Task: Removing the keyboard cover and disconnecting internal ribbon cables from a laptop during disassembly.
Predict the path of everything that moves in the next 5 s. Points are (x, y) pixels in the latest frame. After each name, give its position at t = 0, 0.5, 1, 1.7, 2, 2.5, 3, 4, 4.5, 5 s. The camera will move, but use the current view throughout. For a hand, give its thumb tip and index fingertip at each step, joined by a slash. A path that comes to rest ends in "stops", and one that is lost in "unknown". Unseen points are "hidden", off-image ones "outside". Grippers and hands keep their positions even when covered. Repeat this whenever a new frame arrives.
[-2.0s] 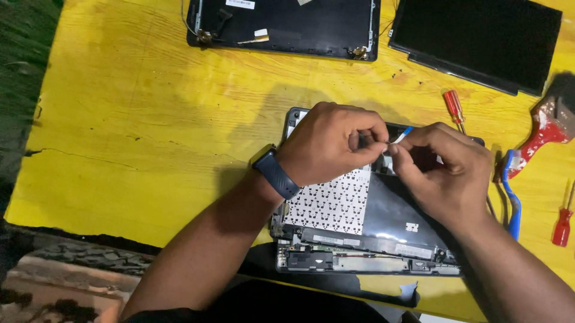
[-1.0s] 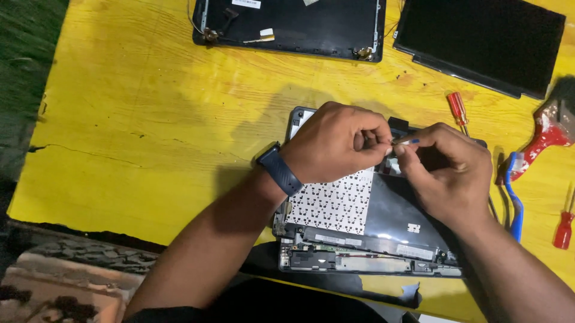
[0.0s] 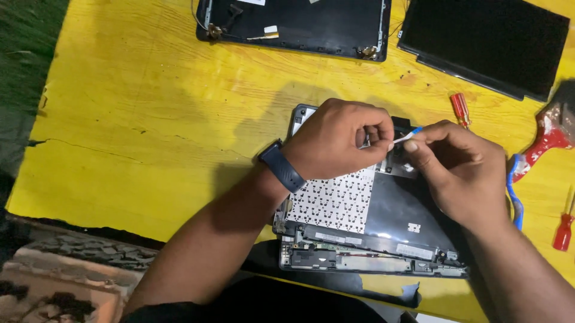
white ribbon cable with blue tip: (403, 138) (406, 127) (398, 131) (407, 137) (394, 145) (392, 146) (390, 140) (397, 139) (401, 137) (406, 134)
small thin metal blade: hidden (405, 140) (404, 132) (393, 141) (392, 139) (389, 137) (392, 136) (413, 133) (420, 131) (416, 127)
left hand: (388, 147)/(387, 148) (390, 136)/(390, 135) (389, 142)/(396, 126) (386, 140)/(396, 117) (383, 141)/(395, 113) (382, 142)/(387, 116) (374, 139)/(383, 123) (377, 138)/(405, 128) (379, 138)/(396, 141) (391, 140)/(392, 144)
right hand: (408, 146)/(413, 145) (413, 150)/(414, 134) (406, 144)/(409, 132) (396, 150)/(396, 135) (395, 149)/(396, 141) (395, 148)/(395, 143) (400, 145)/(399, 140) (417, 140)/(419, 140) (423, 136)/(426, 134) (420, 137)/(418, 129)

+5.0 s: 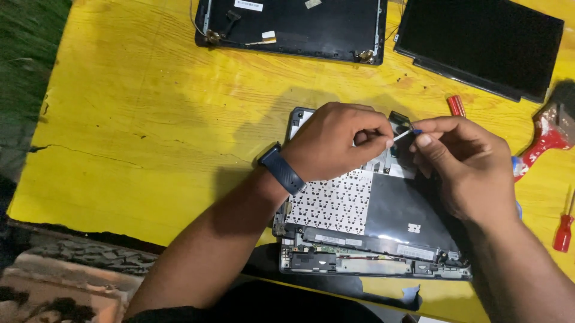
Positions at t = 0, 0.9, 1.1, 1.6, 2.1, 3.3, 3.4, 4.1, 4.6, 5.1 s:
white ribbon cable with blue tip: (402, 135) (400, 133) (401, 137) (393, 152) (399, 146) (400, 141) stops
small thin metal blade: (412, 128) (396, 143) (392, 143) (392, 140) (400, 137) (411, 136) (410, 135) (408, 131) (399, 143) (392, 145)
left hand: (388, 141)/(389, 145) (386, 144)/(393, 137) (389, 147)/(391, 137) (388, 142)/(389, 138) (386, 141)/(387, 142) (386, 142)/(387, 142) (386, 142)/(387, 142) (394, 147)/(390, 149) (391, 145)/(391, 141) (380, 143)/(388, 123)
right hand: (416, 138)/(414, 131) (401, 155)/(403, 137) (398, 154)/(403, 137) (399, 149)/(399, 143) (407, 145)/(408, 142) (418, 147)/(420, 140) (415, 146)/(416, 140) (414, 146)/(413, 136) (402, 156)/(403, 137) (398, 156)/(398, 138)

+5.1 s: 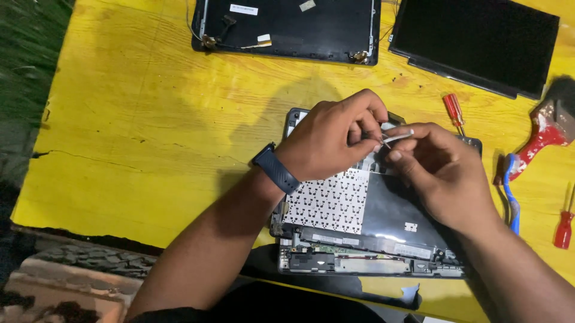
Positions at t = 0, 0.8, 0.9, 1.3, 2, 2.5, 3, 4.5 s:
white ribbon cable with blue tip: (395, 138) (389, 149) (393, 147) (391, 149) (364, 154) (360, 173) (366, 172) (363, 150)
small thin metal blade: (386, 144) (391, 140) (397, 140) (394, 142) (436, 132) (420, 131) (415, 145) (384, 147)
left hand: (375, 143)/(381, 123) (372, 146)/(378, 129) (373, 145)/(377, 129) (370, 142)/(379, 127) (352, 128)/(384, 133) (355, 172)/(373, 175) (367, 169)/(371, 174) (373, 146)/(375, 148)
right hand: (393, 156)/(392, 138) (398, 151)/(397, 145) (403, 149)/(402, 144) (401, 151)/(401, 144) (441, 146)/(470, 90) (426, 143)/(429, 114) (422, 154)/(418, 128) (391, 158)/(394, 154)

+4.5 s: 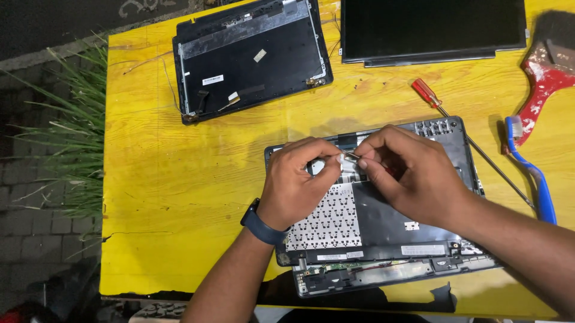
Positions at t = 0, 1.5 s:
white ribbon cable with blue tip: (341, 161) (341, 175)
left hand: (336, 159)/(340, 161) (275, 160)/(262, 155)
right hand: (362, 164)/(363, 159) (574, 124)/(568, 114)

